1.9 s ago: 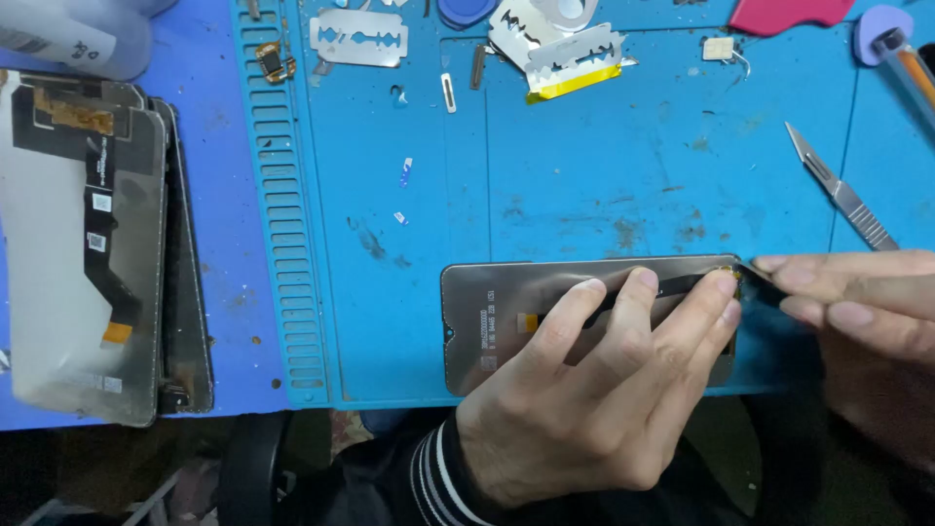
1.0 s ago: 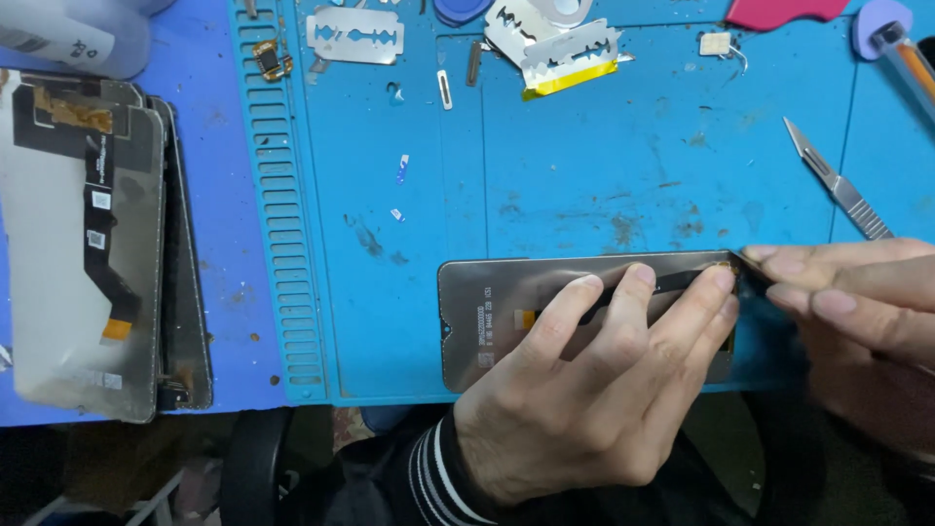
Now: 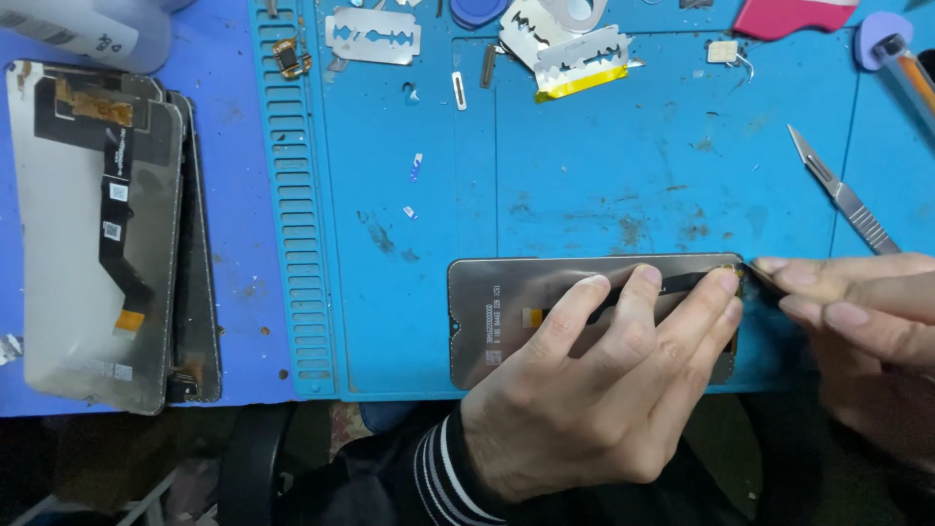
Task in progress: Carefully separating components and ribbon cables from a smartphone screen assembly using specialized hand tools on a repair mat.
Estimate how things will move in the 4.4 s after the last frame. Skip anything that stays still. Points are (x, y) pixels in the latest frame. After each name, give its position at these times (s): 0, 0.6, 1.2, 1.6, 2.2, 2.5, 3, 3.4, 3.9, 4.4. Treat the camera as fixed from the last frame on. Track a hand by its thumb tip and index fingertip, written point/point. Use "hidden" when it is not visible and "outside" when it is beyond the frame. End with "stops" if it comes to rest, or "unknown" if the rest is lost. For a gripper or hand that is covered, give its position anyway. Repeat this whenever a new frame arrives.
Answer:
thin metal pry tool with flat blade: (765, 282) (786, 276) (764, 277) (775, 278) (756, 265) (768, 272) (758, 268) (774, 276) (774, 276) (765, 268)
right hand: (820, 302)/(798, 291) (840, 369)/(855, 305) (841, 340)/(804, 285) (821, 283)/(812, 278) (809, 288)/(821, 298) (838, 324)/(811, 280) (805, 275)/(792, 264) (818, 281)/(803, 266) (819, 297)/(804, 263) (806, 284)/(781, 251)

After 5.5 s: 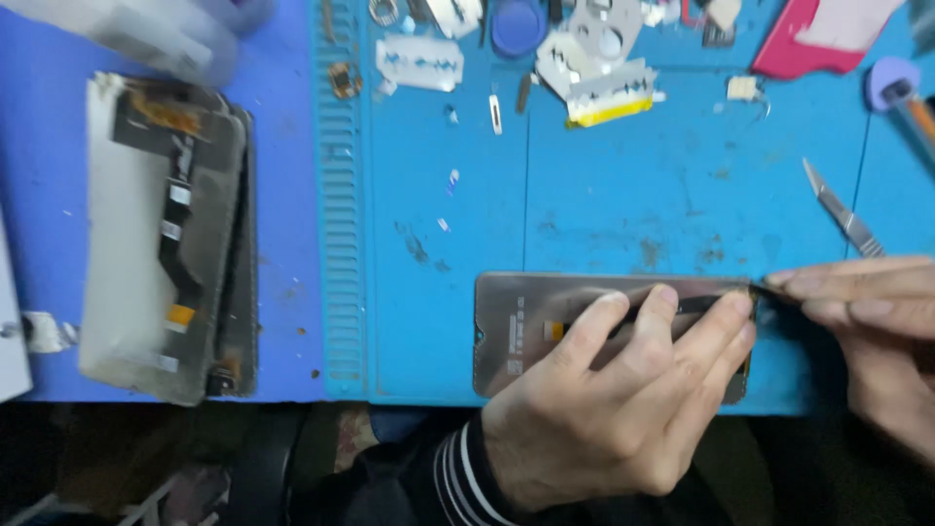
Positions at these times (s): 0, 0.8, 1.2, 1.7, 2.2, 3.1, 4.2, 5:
thin metal pry tool with flat blade: (782, 297) (736, 479) (732, 469) (734, 465) (735, 438) (761, 272) (759, 264) (780, 270)
right hand: (817, 319)/(790, 296) (792, 496)/(756, 477) (769, 494)/(752, 472) (778, 497)/(757, 471) (760, 445)/(761, 444) (794, 273)/(765, 270) (800, 260)/(778, 264) (817, 252)/(792, 268)

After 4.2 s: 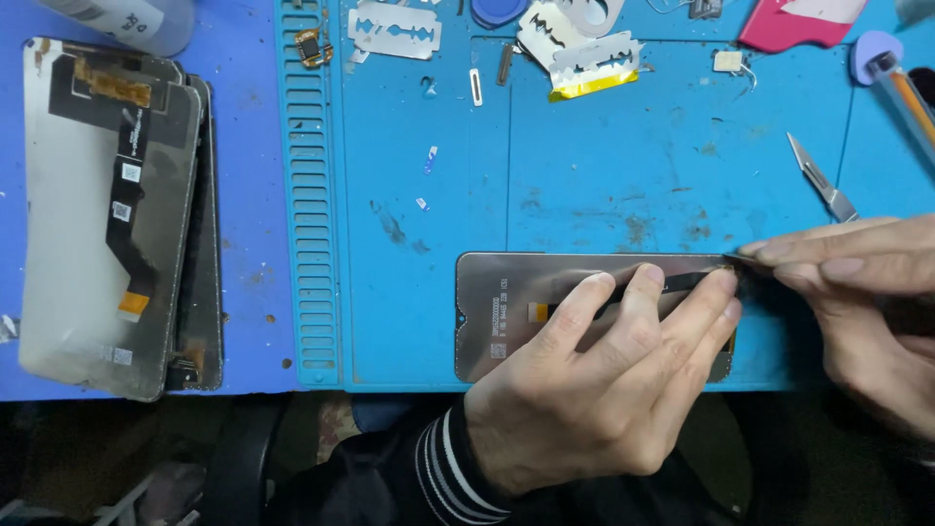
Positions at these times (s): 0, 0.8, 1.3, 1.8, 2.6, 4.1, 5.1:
thin metal pry tool with flat blade: (754, 264) (775, 270) (769, 265) (781, 265) (758, 263) (879, 288) (786, 258)
right hand: (794, 261)/(772, 265) (811, 252)/(786, 269) (823, 277)/(776, 266) (817, 243)/(791, 260) (823, 288)/(774, 264) (926, 355)/(890, 309) (821, 250)/(775, 251)

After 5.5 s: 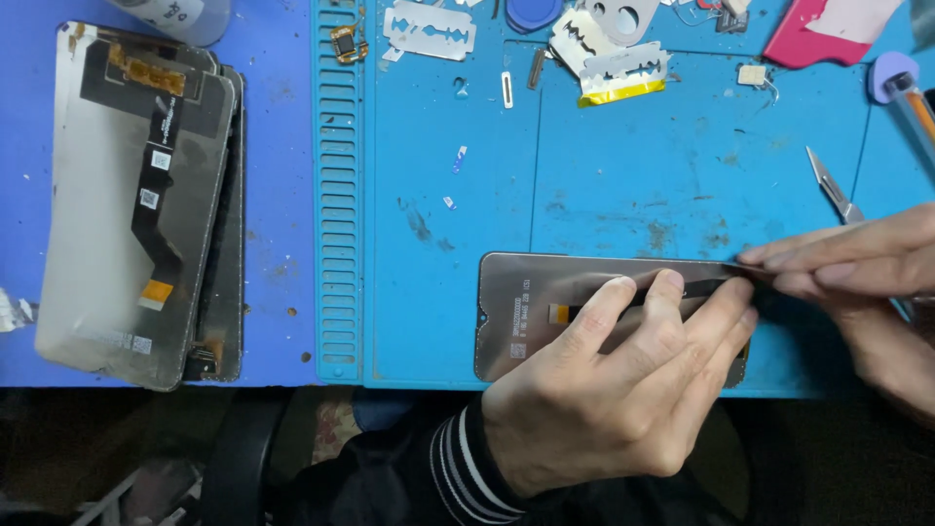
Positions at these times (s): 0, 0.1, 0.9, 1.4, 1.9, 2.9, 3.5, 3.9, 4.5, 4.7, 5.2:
thin metal pry tool with flat blade: (757, 272) (766, 270) (780, 264) (749, 270) (751, 271) (763, 274) (824, 260) (772, 269) (751, 272) (768, 274) (761, 272)
right hand: (798, 286)/(770, 276) (795, 271)/(773, 271) (809, 263)/(772, 255) (778, 266)/(758, 269) (792, 282)/(761, 275) (805, 280)/(773, 268) (858, 247)/(815, 259) (809, 271)/(775, 270) (778, 269)/(759, 271) (789, 272)/(772, 268) (784, 269)/(765, 277)

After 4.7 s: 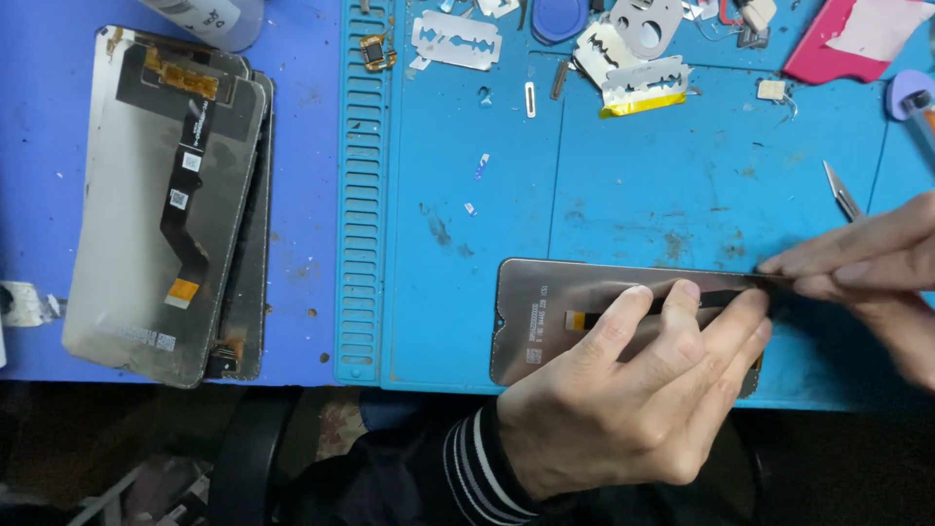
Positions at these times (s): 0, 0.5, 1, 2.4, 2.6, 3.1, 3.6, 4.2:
thin metal pry tool with flat blade: (779, 279) (772, 277) (761, 275) (782, 278) (759, 273) (750, 272) (736, 269) (747, 270)
right hand: (800, 278)/(782, 274) (795, 275)/(775, 282) (797, 279)/(780, 276) (810, 275)/(795, 278) (795, 271)/(775, 276) (789, 281)/(778, 288) (772, 270)/(756, 277) (789, 271)/(783, 282)

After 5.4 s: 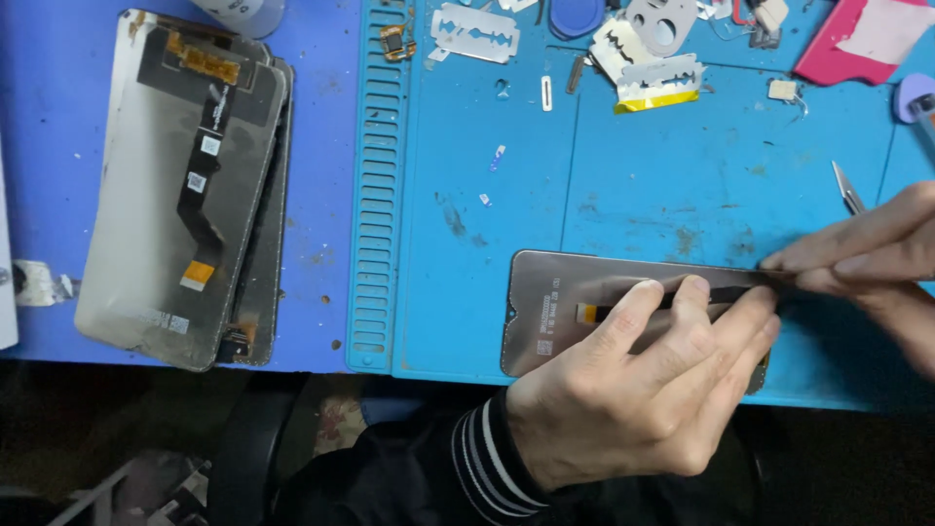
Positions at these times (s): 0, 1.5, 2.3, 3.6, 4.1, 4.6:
thin metal pry tool with flat blade: (780, 275) (784, 263) (747, 272) (733, 267) (725, 268) (736, 271)
left hand: (767, 353)/(770, 310) (763, 351)/(768, 302) (763, 356)/(765, 305) (749, 350)/(754, 305) stops
right hand: (799, 267)/(776, 270) (825, 270)/(785, 265) (786, 269)/(771, 284) (780, 274)/(766, 273) (768, 274)/(757, 277) (777, 277)/(758, 275)

